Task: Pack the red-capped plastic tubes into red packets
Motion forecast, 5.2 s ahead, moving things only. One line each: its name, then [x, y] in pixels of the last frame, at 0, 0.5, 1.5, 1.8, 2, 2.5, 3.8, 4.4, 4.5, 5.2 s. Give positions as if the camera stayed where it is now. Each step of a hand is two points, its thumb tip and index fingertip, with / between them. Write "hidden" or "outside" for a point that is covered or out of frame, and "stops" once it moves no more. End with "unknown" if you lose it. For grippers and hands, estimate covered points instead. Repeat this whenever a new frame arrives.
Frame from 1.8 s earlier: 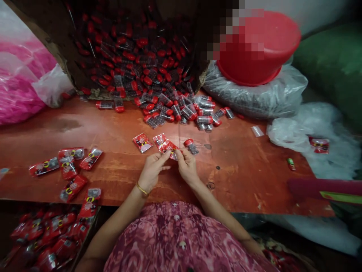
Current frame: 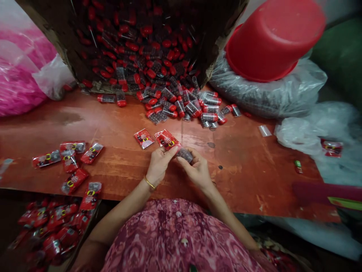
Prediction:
red printed packet: [169, 141] [171, 138] [167, 143] [76, 151] stops
red-capped plastic tube: [183, 154] [179, 148] [168, 145] hidden hidden hidden hidden hidden hidden hidden
red printed packet: hidden hidden hidden hidden hidden [164, 139] [173, 146] [176, 152] [175, 151] [178, 149]
red-capped plastic tube: hidden hidden hidden hidden hidden [193, 139] [194, 140] [190, 167] [190, 163] [187, 164]
left hand: [180, 147]/[178, 149] [181, 145]/[179, 146] [178, 154]/[177, 150] [75, 143]/[87, 140] [72, 141]/[93, 135] [166, 144]/[167, 142] [174, 143]/[172, 146] [178, 148]/[175, 150] [178, 148]/[176, 149] [185, 155]/[182, 151]
right hand: [178, 157]/[178, 152] [179, 152]/[182, 149] [165, 157]/[176, 152] [197, 117]/[207, 112] [193, 131]/[192, 128] [190, 150]/[190, 146] [194, 142]/[195, 137] [192, 165]/[188, 169] [192, 163]/[188, 167] [189, 162]/[186, 168]

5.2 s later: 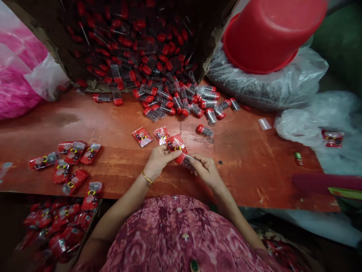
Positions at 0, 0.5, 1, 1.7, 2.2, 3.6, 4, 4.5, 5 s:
red printed packet: [176, 146] [174, 144] [174, 141] [168, 142] [156, 149] [54, 164] stops
red-capped plastic tube: [186, 161] [184, 153] [183, 149] [178, 149] [160, 151] hidden hidden hidden hidden
red printed packet: hidden hidden hidden hidden hidden [170, 132] [174, 136] [166, 135] [165, 138]
red-capped plastic tube: [205, 131] [205, 131] [205, 131] [205, 131] [205, 131] [205, 131] [205, 131] [196, 133] [191, 140]
left hand: [184, 152]/[180, 148] [185, 153]/[179, 148] [184, 152]/[182, 150] [182, 146]/[180, 150] [167, 150]/[169, 151] [167, 138]/[165, 127] [177, 137]/[175, 144] [170, 133]/[167, 138] [167, 135]/[165, 140]
right hand: [188, 159]/[185, 165] [191, 152]/[187, 156] [187, 154]/[183, 152] [184, 155]/[182, 152] [170, 156]/[178, 147] [170, 137]/[168, 142] [176, 136]/[177, 146] [192, 138]/[197, 128] [195, 145]/[195, 140]

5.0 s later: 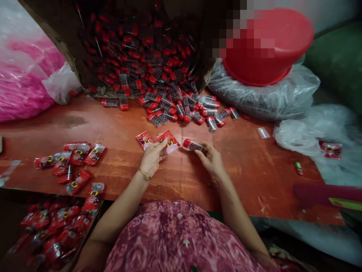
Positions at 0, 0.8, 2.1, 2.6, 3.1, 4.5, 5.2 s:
red printed packet: [169, 142] [171, 144] [173, 141] [174, 145] [171, 142] [77, 159] [77, 159]
red-capped plastic tube: [193, 145] [185, 162] [184, 157] [184, 157] [179, 148] hidden hidden
left hand: [171, 138]/[168, 144] [173, 139]/[170, 148] [181, 150]/[176, 143] [183, 151]/[179, 150] [182, 148]/[180, 151] [167, 146]/[168, 145] [166, 142]/[167, 137]
right hand: [196, 150]/[197, 146] [190, 165]/[191, 163] [187, 163]/[189, 158] [186, 160]/[187, 159] [179, 154]/[182, 152] [183, 145]/[181, 142] [173, 143]/[172, 140]

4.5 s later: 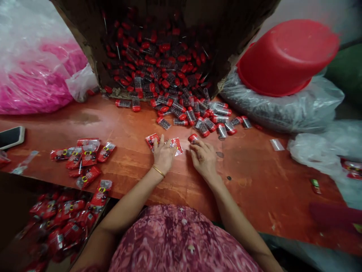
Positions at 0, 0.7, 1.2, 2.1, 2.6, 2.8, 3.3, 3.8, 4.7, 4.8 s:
red printed packet: [175, 147] [176, 144] [179, 142] [175, 145] [182, 148] [181, 149] [189, 155] [188, 154] stops
red-capped plastic tube: [196, 141] [197, 142] [197, 142] [197, 140] [198, 164] [197, 170] stops
left hand: [175, 149]/[176, 149] [176, 145]/[176, 140] [180, 143]/[178, 151] [176, 142]/[173, 146] [181, 144]/[177, 150] [184, 146]/[179, 152] [190, 150]/[185, 156] [186, 147]/[182, 157] [182, 148]/[180, 158] [182, 149]/[180, 158]
right hand: [192, 150]/[190, 147] [183, 147]/[181, 144] [183, 144]/[181, 149] [189, 142]/[192, 138] [205, 161]/[196, 162] [203, 165]/[194, 167] [200, 164]/[192, 166] [200, 167]/[191, 172] [198, 165]/[190, 170] [199, 164]/[190, 169]

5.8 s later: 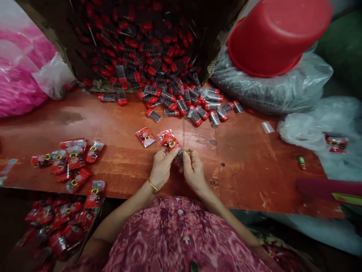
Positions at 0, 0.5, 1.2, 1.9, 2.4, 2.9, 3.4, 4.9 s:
red printed packet: [171, 144] [179, 155] [167, 138] [170, 142] [163, 140] [84, 147] stops
red-capped plastic tube: [178, 154] [180, 167] [177, 151] [179, 151] [166, 145] hidden hidden hidden
left hand: [180, 148]/[177, 148] [188, 164]/[188, 150] [176, 144]/[179, 150] [182, 146]/[184, 147] [173, 143]/[176, 144] [94, 134]/[113, 128] [169, 141]/[172, 141] [176, 139]/[173, 142]
right hand: [184, 153]/[180, 153] [176, 145]/[183, 148] [183, 157]/[180, 163] [181, 157]/[178, 163] [167, 151]/[173, 159] [200, 130]/[192, 122] [194, 142]/[189, 138] [187, 136]/[182, 142]

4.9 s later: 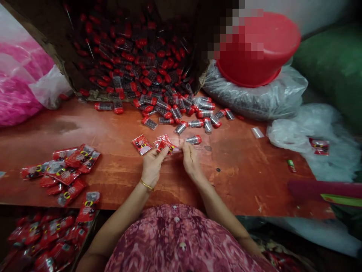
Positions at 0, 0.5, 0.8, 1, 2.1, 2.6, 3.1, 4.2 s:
red-capped plastic tube: [193, 140] [197, 150] [197, 150] [194, 153] [186, 161] [185, 163] [181, 161] [167, 150]
right hand: [183, 143]/[178, 149] [192, 155]/[199, 145] [198, 156]/[196, 150] [198, 156]/[195, 152] [192, 168]/[189, 161] [190, 169]/[187, 160] [186, 167]/[184, 160] [169, 154]/[173, 155]

